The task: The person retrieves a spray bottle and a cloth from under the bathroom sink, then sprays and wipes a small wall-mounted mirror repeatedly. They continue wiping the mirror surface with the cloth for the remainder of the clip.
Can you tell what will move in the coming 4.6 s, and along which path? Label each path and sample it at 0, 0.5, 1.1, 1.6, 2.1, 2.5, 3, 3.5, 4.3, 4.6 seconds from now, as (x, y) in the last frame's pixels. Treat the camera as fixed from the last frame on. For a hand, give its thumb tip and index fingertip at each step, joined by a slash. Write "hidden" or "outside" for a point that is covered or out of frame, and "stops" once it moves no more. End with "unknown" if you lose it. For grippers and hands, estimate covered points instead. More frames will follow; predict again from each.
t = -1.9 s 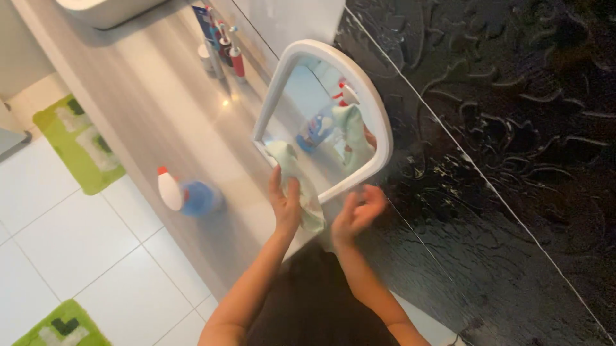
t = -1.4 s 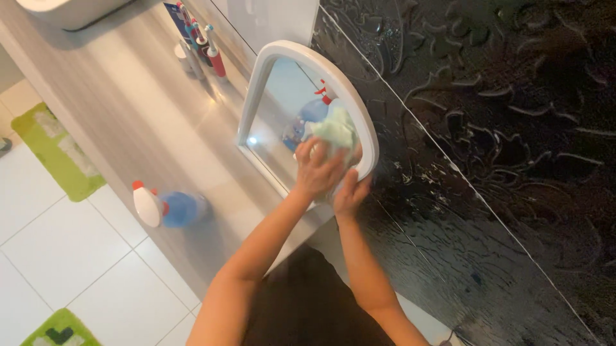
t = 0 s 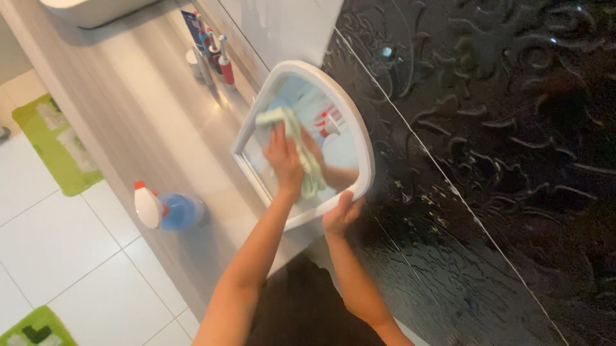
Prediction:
light green cloth: (291, 146) (303, 136) (304, 137) (306, 156) (283, 189) (264, 178) (269, 174) (288, 182) (281, 159) (273, 173)
left hand: (291, 141)/(284, 125) (306, 133)/(301, 114) (309, 139)/(307, 123) (317, 163)/(311, 146) (287, 185)/(275, 173) (262, 168)/(251, 155) (272, 168)/(261, 152) (297, 190)/(287, 171) (291, 161)/(279, 141) (278, 170)/(266, 153)
right hand: (345, 191)/(354, 181) (348, 187)/(358, 177) (349, 183)/(362, 173) (349, 184)/(363, 174) (328, 188)/(345, 183) (308, 209)/(320, 203) (307, 211)/(320, 205) (307, 209)/(318, 203) (305, 210)/(320, 201) (336, 186)/(361, 182)

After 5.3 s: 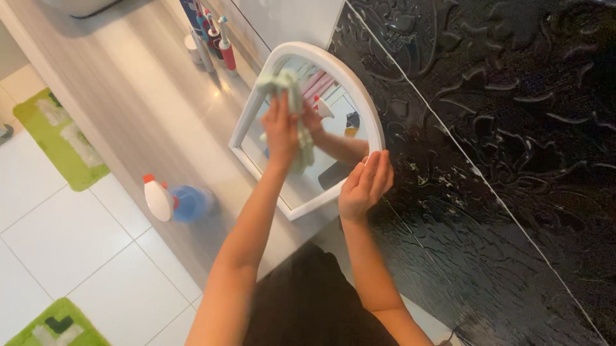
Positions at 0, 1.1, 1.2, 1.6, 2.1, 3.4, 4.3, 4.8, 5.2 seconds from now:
light green cloth: (288, 113) (324, 130) (324, 131) (327, 154) (331, 155) (327, 133) (288, 76) (270, 114) (254, 163)
left hand: (297, 115)/(287, 93) (338, 138)/(351, 131) (339, 139)/(353, 133) (342, 170)/(349, 164) (338, 173)/(344, 171) (330, 150)/(339, 139) (298, 91)/(294, 72) (272, 111)/(260, 92) (248, 148)/(235, 141)
right hand: (361, 161)/(374, 152) (363, 165)/(379, 149) (360, 159)/(377, 151) (363, 162)/(377, 152) (363, 163)/(378, 154) (368, 159)/(388, 155) (372, 155)/(379, 141) (371, 160)/(382, 150) (374, 161)/(387, 152)

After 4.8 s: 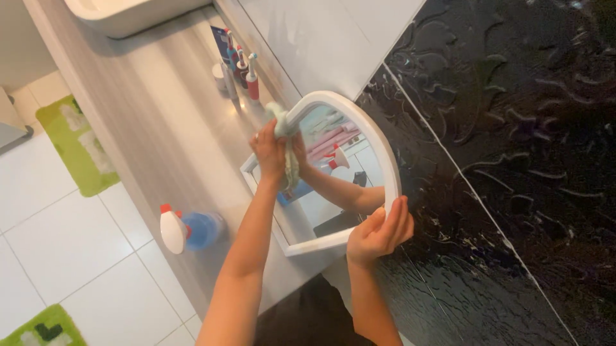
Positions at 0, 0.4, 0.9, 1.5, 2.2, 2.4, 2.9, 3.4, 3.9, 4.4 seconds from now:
white-framed arched mirror: (322, 174) (324, 176) (321, 174) (340, 184) (332, 183) (321, 180) (320, 181) (316, 180) (321, 182) (316, 202)
light green cloth: (285, 142) (262, 184) (268, 197) (265, 189) (307, 244) (311, 240) (331, 237) (346, 244) (381, 212) (299, 164)
left hand: (287, 140)/(277, 119) (258, 169)/(246, 160) (263, 180)/(254, 184) (255, 165)/(255, 164) (292, 223)/(295, 229) (295, 225)/(296, 230) (346, 257)/(331, 237) (359, 260)/(353, 242) (378, 248)/(399, 231) (303, 145)/(302, 121)
right hand: (384, 205)/(397, 197) (387, 207)/(402, 200) (386, 205)/(405, 200) (408, 223)/(424, 233) (393, 233)/(411, 245) (374, 230)/(395, 243) (370, 226)/(366, 230) (380, 230)/(360, 230) (366, 227)/(376, 212) (373, 221)/(377, 213)

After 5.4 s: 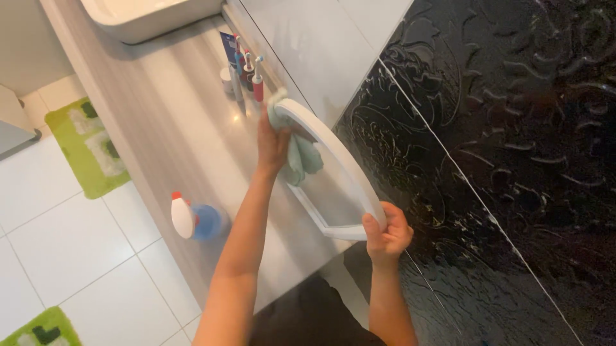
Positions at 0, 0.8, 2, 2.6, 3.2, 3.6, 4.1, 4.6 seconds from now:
white-framed arched mirror: (325, 176) (321, 174) (330, 185) (339, 174) (337, 182) (334, 177) stops
light green cloth: (287, 139) (283, 132) (345, 240) (298, 246) (274, 185) (331, 194) (320, 175) (332, 182)
left hand: (289, 128)/(267, 104) (275, 119)/(277, 109) (366, 245)/(369, 230) (310, 251)/(311, 240) (248, 177)/(224, 185) (349, 213)/(336, 190) (335, 185)/(332, 166) (338, 192)/(351, 180)
right hand: (365, 212)/(374, 206) (357, 212)/(369, 206) (387, 215)/(390, 213) (398, 215)/(408, 211) (390, 208)/(393, 208) (389, 202)/(391, 202) stops

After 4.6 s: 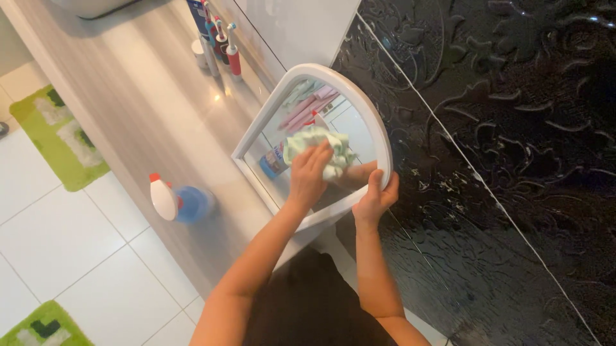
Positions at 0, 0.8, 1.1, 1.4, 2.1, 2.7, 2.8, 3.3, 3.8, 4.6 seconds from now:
white-framed arched mirror: (313, 147) (312, 146) (309, 144) (311, 142) (318, 133) (316, 138) (316, 138) (316, 140) (318, 137) (320, 133)
light green cloth: (315, 153) (333, 133) (344, 154) (338, 176) (316, 197) (273, 208) (270, 204) (281, 211) (258, 174) (287, 130)
left hand: (322, 164)/(334, 149) (360, 154)/(361, 137) (356, 174)/(369, 167) (349, 199)/(353, 181) (322, 210)/(330, 197) (279, 217)/(291, 204) (274, 210)/(284, 196) (287, 218)/(287, 200) (264, 179)/(258, 162) (278, 132)/(269, 114)
right hand: (375, 166)/(376, 167) (374, 163)/(371, 165) (382, 168)/(368, 169) (389, 164)/(375, 166) stops

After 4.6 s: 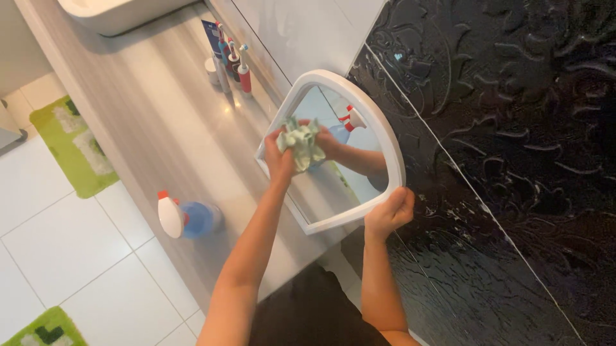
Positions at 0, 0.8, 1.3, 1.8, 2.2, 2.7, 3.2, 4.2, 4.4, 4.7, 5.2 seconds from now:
white-framed arched mirror: (331, 152) (329, 154) (322, 162) (323, 163) (321, 165) (322, 165) (323, 164) (328, 165) stops
light green cloth: (297, 146) (354, 159) (348, 193) (341, 207) (343, 168) (355, 176) (307, 179) (259, 218) (267, 221) (268, 217) (263, 220)
left hand: (288, 149)/(281, 130) (361, 167)/(364, 148) (364, 213)/(365, 204) (346, 229)/(344, 212) (356, 189)/(361, 168) (374, 210)/(381, 181) (299, 181)/(292, 170) (255, 204)/(249, 183) (246, 207)/(252, 197) (284, 233)/(275, 223) (268, 219)/(263, 208)

